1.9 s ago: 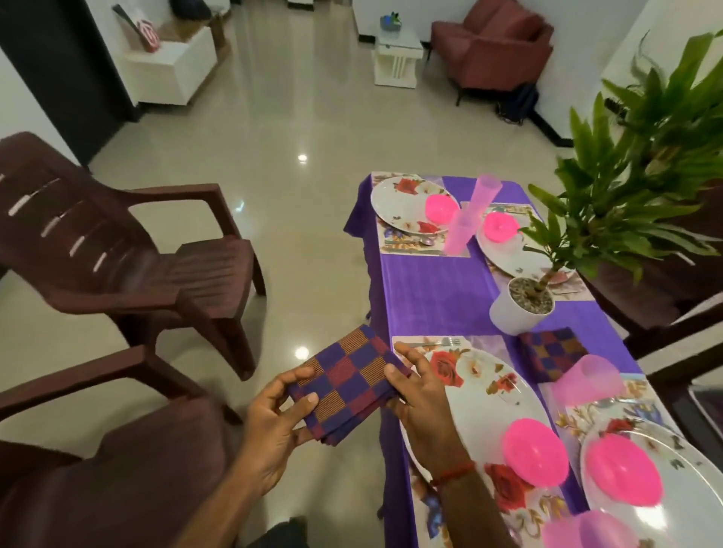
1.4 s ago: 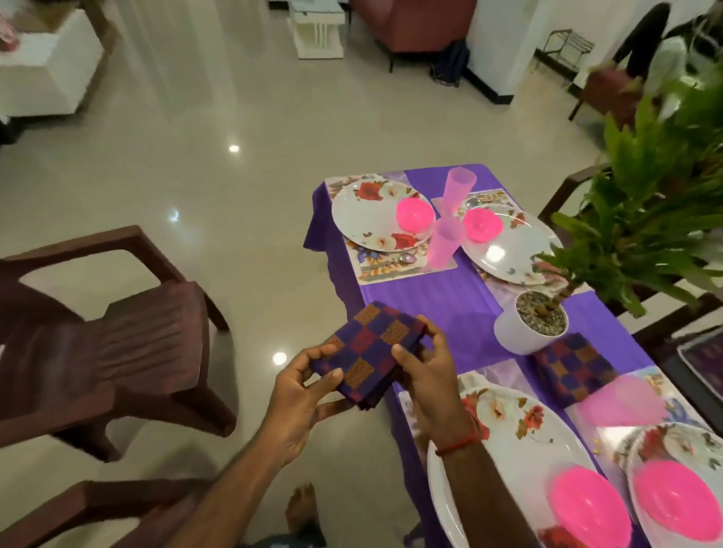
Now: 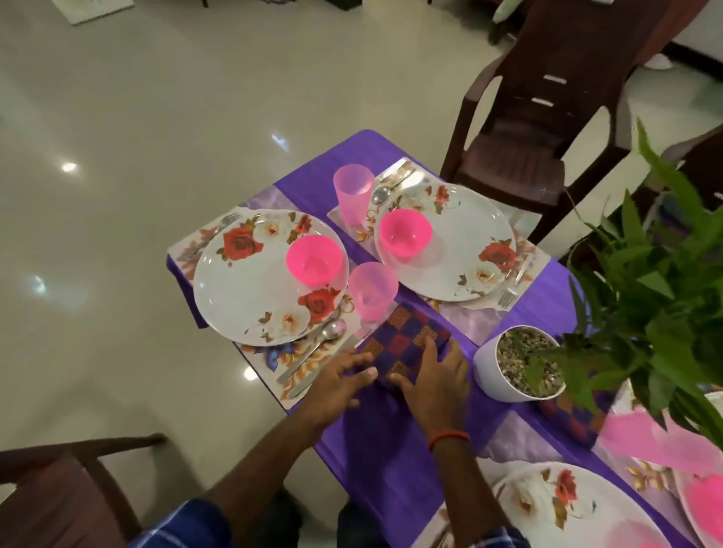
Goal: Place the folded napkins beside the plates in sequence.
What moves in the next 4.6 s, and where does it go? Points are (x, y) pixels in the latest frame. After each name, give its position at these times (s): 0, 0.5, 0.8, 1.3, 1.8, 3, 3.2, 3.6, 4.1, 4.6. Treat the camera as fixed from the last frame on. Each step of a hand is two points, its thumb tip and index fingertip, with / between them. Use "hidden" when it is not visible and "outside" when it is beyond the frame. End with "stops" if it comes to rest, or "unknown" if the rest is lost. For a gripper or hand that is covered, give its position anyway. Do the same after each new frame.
left hand: (375, 366)/(376, 352) (325, 359)/(330, 351) (249, 323)/(249, 297) (77, 297)/(96, 257) (58, 216)/(69, 188) (45, 75)/(65, 61) (58, 61)/(85, 49) (113, 34)/(134, 18) (183, 9)/(206, 3) outside
right hand: (392, 373)/(429, 337) (359, 368)/(378, 333) (248, 334)/(266, 305) (75, 303)/(117, 256) (77, 219)/(93, 180) (46, 78)/(71, 45) (64, 67)/(86, 30) (129, 43)/(146, 4) (200, 27)/outside outside

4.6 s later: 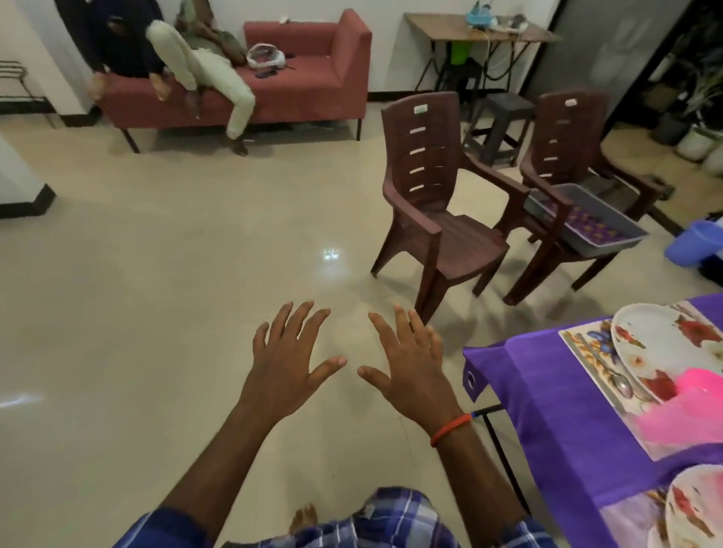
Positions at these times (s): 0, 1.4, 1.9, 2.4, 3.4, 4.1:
left hand: (342, 355)/(324, 311) (478, 185)/(478, 172) (530, 168)/(531, 167) (606, 169)/(602, 164) (634, 167)/(621, 172) (602, 195)/(589, 197)
right hand: (359, 363)/(374, 309) (482, 200)/(508, 177) (535, 187)/(567, 171) (617, 175)/(651, 158) (641, 173)/(660, 168) (610, 197)/(609, 205)

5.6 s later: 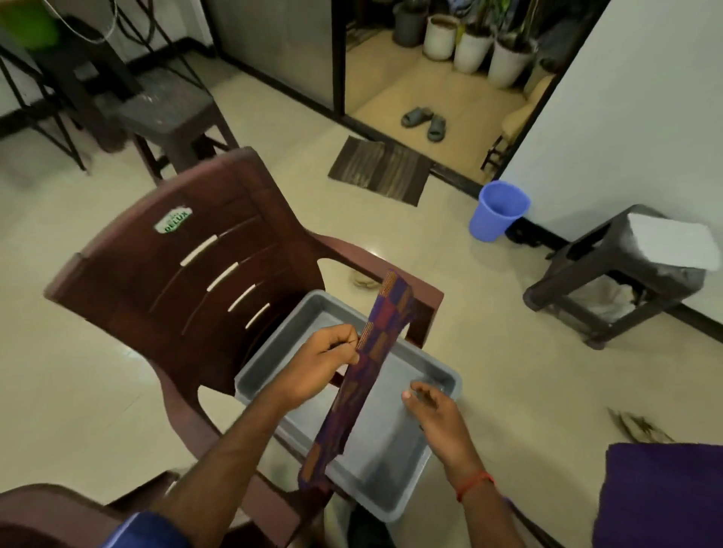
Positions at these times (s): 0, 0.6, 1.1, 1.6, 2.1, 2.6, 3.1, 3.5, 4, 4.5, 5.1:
purple checkered napkin: (361, 373) (387, 419) (501, 472) outside outside outside hidden hidden hidden hidden hidden
left hand: (358, 355)/(347, 357) (349, 376)/(360, 361) (412, 426)/(419, 415) outside outside unknown
right hand: (402, 389)/(406, 385) (489, 422)/(466, 407) outside outside outside unknown

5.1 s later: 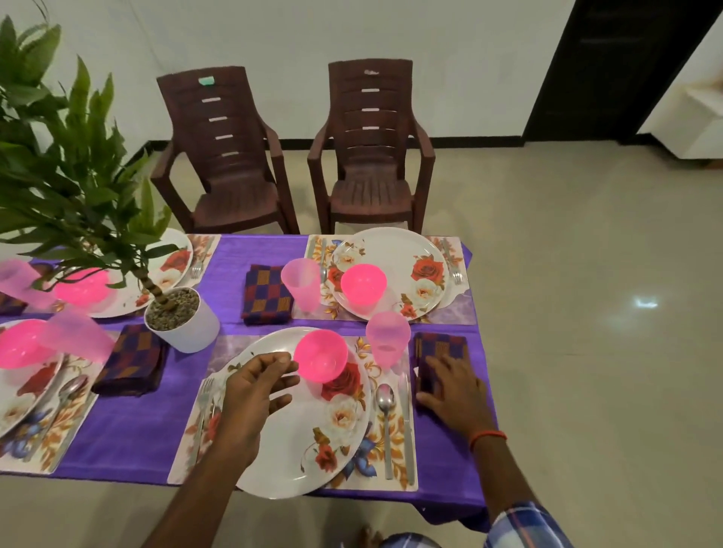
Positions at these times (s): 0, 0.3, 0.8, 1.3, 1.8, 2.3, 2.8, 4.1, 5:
left hand: (282, 359)/(287, 355) (282, 348)/(289, 345) (260, 340)/(265, 341) (223, 388)/(213, 400) (219, 417)/(206, 418) (216, 412)/(207, 423) (206, 414)/(191, 428) (218, 420)/(207, 436) (229, 411)/(225, 396)
right hand: (417, 392)/(430, 360) (426, 391)/(429, 361) (406, 377)/(411, 372) (358, 415)/(373, 407) (355, 435)/(362, 419) (364, 439)/(368, 435) (387, 424)/(386, 427) (359, 424)/(365, 419) (331, 425)/(347, 400)

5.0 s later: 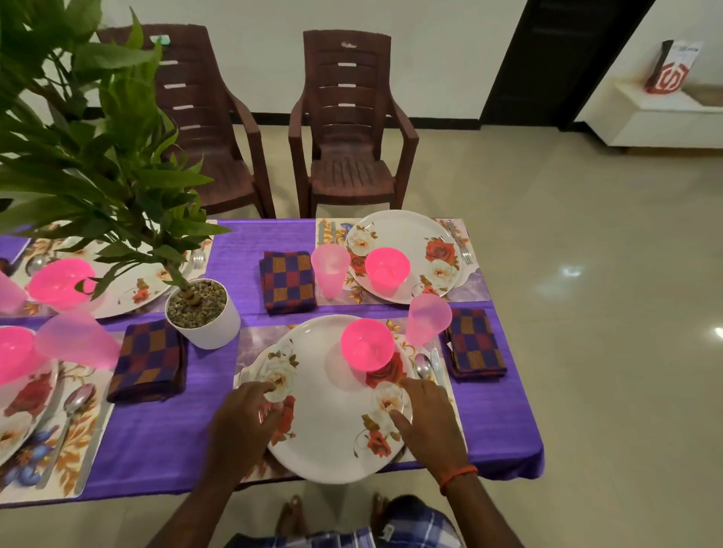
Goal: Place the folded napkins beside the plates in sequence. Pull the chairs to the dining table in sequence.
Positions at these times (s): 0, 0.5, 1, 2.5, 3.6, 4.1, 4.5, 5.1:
left hand: (280, 405)/(270, 391) (313, 413)/(296, 401) (349, 458)/(316, 446) outside unknown
right hand: (390, 407)/(399, 382) (409, 418)/(402, 392) (426, 433)/(405, 411) outside unknown

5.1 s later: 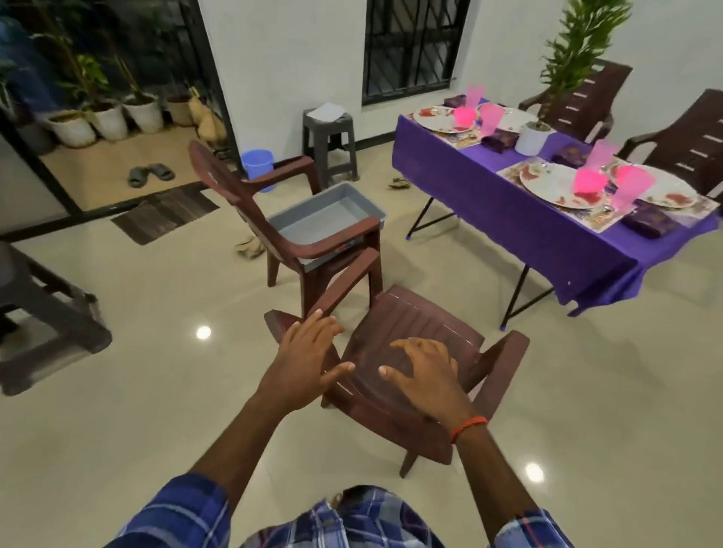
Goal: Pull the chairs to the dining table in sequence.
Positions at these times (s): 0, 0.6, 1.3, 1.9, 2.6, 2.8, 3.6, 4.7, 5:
brown plastic armchair: (395, 367) (395, 367) (389, 360) (414, 337) (444, 321) (439, 320) (439, 317) (432, 315) (432, 315)
left hand: (354, 361)/(344, 325) (334, 359)/(343, 329) (304, 361)/(326, 363) (323, 318)/(346, 315) (385, 284)/(397, 284) (373, 281)/(387, 278) (388, 268)/(391, 274) (634, 352)/(627, 339) (705, 353)/(701, 339)
right hand: (382, 363)/(391, 343) (373, 362)/(393, 350) (357, 415)/(365, 412) (381, 362)/(382, 368) (426, 324)/(429, 331) (414, 316)/(416, 326) (396, 292)/(423, 295) (645, 385)/(653, 382) (712, 380)/(722, 376)

